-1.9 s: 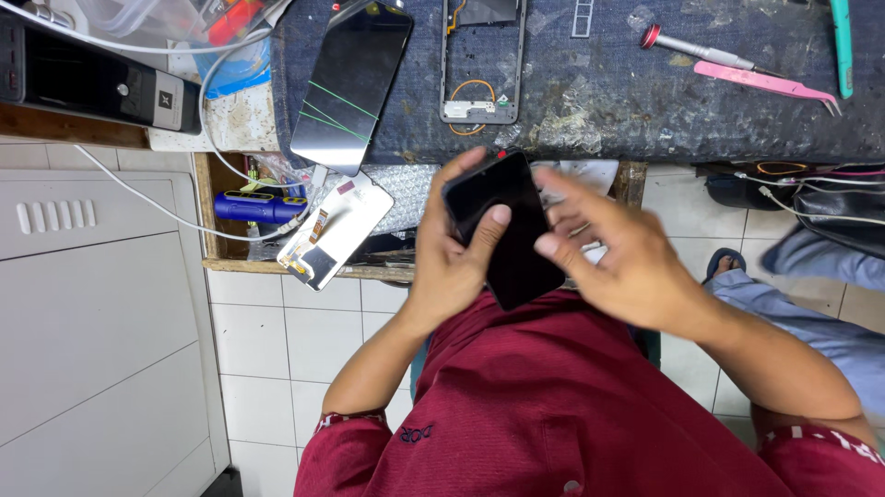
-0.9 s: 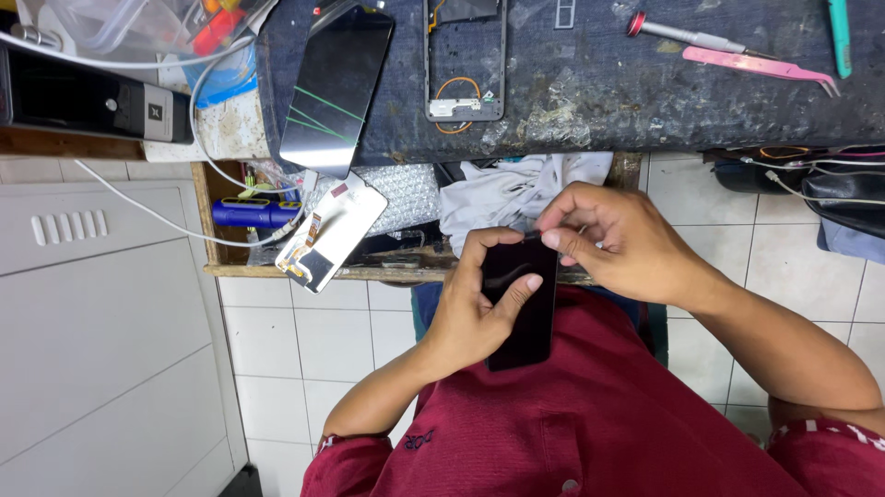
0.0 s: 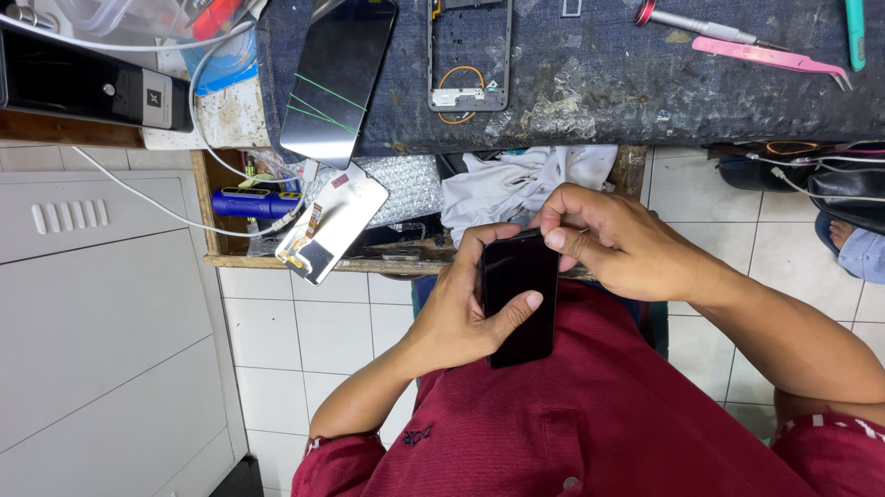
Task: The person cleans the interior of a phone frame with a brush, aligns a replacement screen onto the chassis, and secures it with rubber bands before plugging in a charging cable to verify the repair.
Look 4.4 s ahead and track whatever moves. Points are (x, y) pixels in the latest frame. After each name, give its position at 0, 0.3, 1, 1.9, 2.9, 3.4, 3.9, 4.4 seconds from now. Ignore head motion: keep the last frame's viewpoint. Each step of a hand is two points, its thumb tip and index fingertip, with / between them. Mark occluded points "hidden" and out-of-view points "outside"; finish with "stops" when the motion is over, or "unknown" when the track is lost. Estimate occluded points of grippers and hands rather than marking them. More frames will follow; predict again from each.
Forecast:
blue phone with black replacement screen: (520, 298) (519, 300) (523, 298) (524, 296) (528, 302) (526, 294) (500, 274) (505, 271)
left hand: (542, 297)/(514, 227) (541, 299)/(513, 225) (542, 305)/(515, 229) (477, 278)/(512, 226) (504, 277)/(511, 243) (494, 290)/(498, 282) (471, 267)/(493, 259) (470, 239)/(496, 229)
right hand: (550, 237)/(545, 234) (544, 239)/(539, 222) (555, 228)/(549, 227) (567, 237)/(558, 235) (559, 247)/(543, 238) (551, 280)/(547, 245) (550, 283)/(550, 231) (542, 302)/(543, 241)

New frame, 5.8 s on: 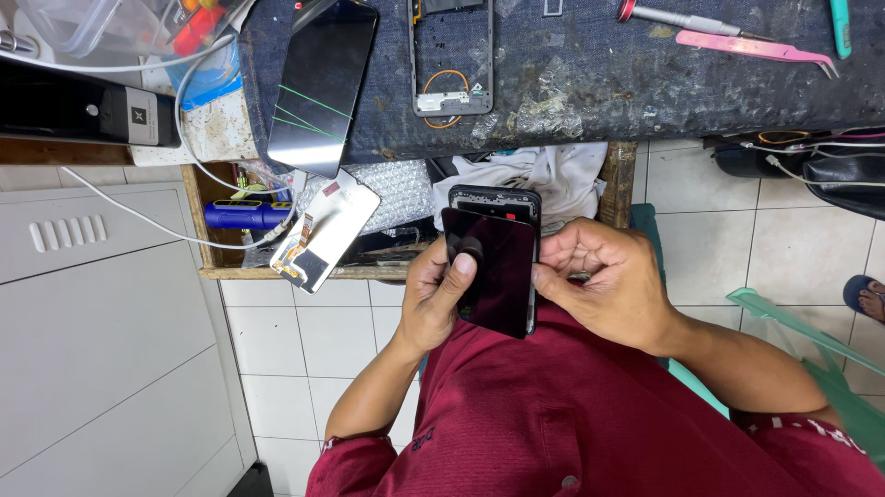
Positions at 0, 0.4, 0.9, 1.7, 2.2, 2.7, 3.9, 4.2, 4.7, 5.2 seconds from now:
blue phone with black replacement screen: (495, 262) (486, 258) (486, 258) (464, 231) (479, 210) (568, 172) (556, 197) (558, 200) (538, 205) (478, 206)
left hand: (467, 260)/(483, 258) (457, 255)/(477, 245) (454, 253)/(476, 242) (434, 239)/(445, 213) (459, 217)/(480, 204) (513, 196)/(484, 138) (512, 230)/(505, 228) (516, 253)/(519, 234) (510, 258)/(513, 244) (510, 241)/(456, 164)
right hand: (537, 272)/(542, 262) (532, 273)/(534, 251) (527, 273)/(541, 270) (528, 271)/(529, 256) (520, 268)/(535, 232) (607, 179)/(575, 177) (582, 207)/(568, 217) (586, 209)/(570, 219) (573, 213)/(563, 220) (510, 253)/(517, 224)

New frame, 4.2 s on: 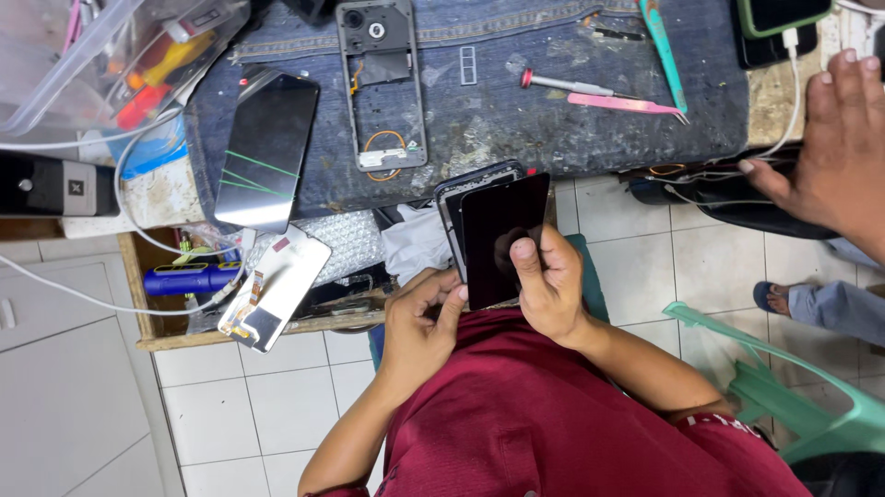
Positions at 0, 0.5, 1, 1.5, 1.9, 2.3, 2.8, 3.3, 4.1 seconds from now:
blue phone with black replacement screen: (496, 236) (481, 243) (427, 248) (410, 266) (401, 268) (392, 272) (376, 278) stops
teal toothbrush: (658, 34) (658, 34) (658, 34) (658, 34) (658, 34) (658, 34) (667, 4) (639, 6) (626, 6)
pink tweezers: (626, 105) (626, 105) (626, 105) (626, 105) (626, 105) (626, 105) (626, 105) (626, 105) (619, 85)
silver screwdriver with red cap: (574, 86) (574, 86) (574, 86) (574, 86) (574, 86) (574, 86) (574, 86) (574, 86) (570, 57)
left hand: (466, 287)/(468, 270) (463, 293)/(464, 280) (457, 276)/(404, 213) (374, 258)/(382, 218) (368, 258)/(378, 222) (355, 259)/(367, 225) (323, 267)/(358, 234) (320, 273)/(355, 238) (324, 275)/(355, 239)
right hand: (520, 242)/(510, 252) (509, 246)/(503, 254) (460, 287)/(463, 261) (490, 310)/(493, 279) (489, 295)/(491, 280) (488, 282)/(486, 268) (691, 59)/(711, 33) (674, 36)/(678, 22) (631, 93)/(647, 80)

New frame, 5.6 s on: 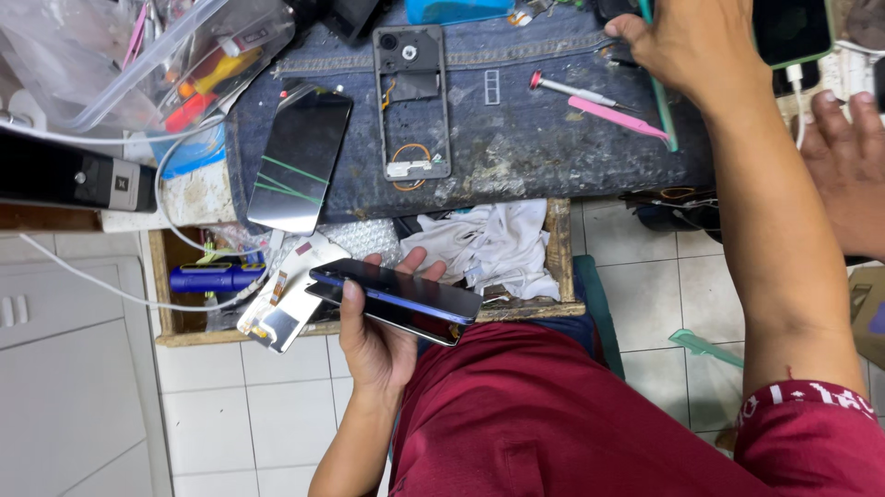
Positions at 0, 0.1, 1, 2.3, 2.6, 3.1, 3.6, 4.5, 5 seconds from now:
blue phone with black replacement screen: (396, 298) (393, 297) (390, 296) (400, 292) (417, 284) (416, 279) (418, 267) (432, 254) (461, 254)
gray phone midframe: (412, 102) (412, 102) (418, 53) (403, 118) stops
left hand: (348, 286)/(379, 253) (346, 287)/(376, 252) (342, 283)/(370, 253) (357, 278)/(386, 246) (372, 267)/(407, 239) (369, 262)/(408, 234) (371, 253)/(401, 223) (387, 241)/(398, 200) (487, 280)/(435, 187)

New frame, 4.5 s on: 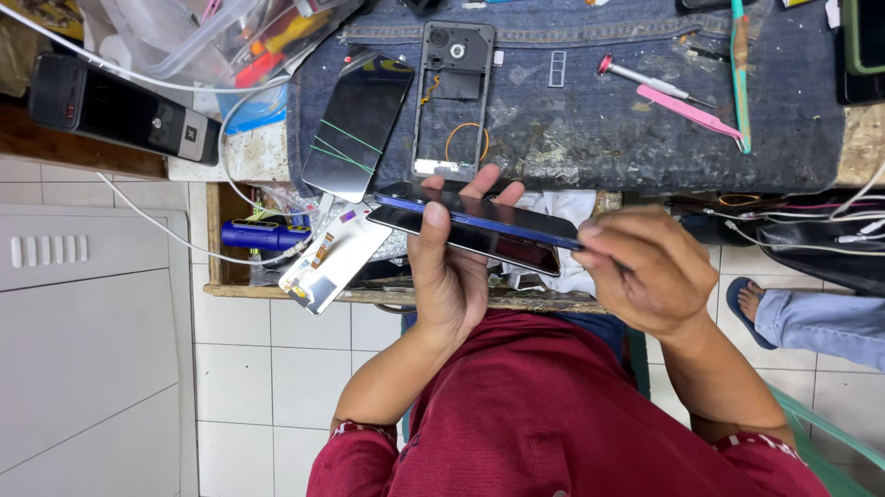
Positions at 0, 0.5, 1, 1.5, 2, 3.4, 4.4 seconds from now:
blue phone with black replacement screen: (473, 229) (501, 233) (504, 215) (536, 211) (551, 204) (479, 269) (481, 308)
left hand: (430, 210)/(443, 173) (527, 260)/(482, 162) (546, 271)/(493, 149) (521, 210)/(512, 178) (441, 190)/(455, 182) (496, 269)/(520, 220) (490, 302)/(518, 305)
right hand: (572, 239)/(590, 225) (551, 297)/(543, 233) (536, 291)/(536, 232) (540, 271)/(532, 236) (586, 257)/(551, 235) (529, 133)/(528, 122) (542, 266)/(518, 258)

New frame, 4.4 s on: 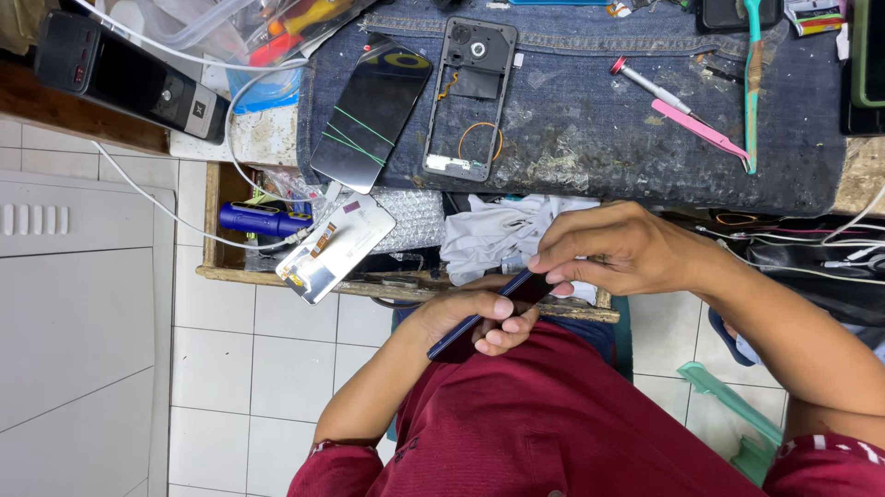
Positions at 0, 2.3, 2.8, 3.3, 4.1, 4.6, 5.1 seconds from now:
blue phone with black replacement screen: (492, 312) (587, 234) (592, 254) (545, 255) (551, 265) (536, 214) (572, 206)
yellow rubber band: hidden hidden hidden hidden (620, 243) (542, 227) (575, 208)
left hand: (503, 307)/(528, 312) outside (56, 97)/(56, 51) (534, 246)/(549, 235) (547, 265)/(522, 271) (532, 210)/(536, 210) (556, 192)/(587, 174)
right hand: (558, 275)/(536, 266) (589, 257)/(592, 244) (596, 281)/(593, 260) (597, 248)/(584, 229) (597, 281)/(604, 199) (542, 304)/(541, 240) outside

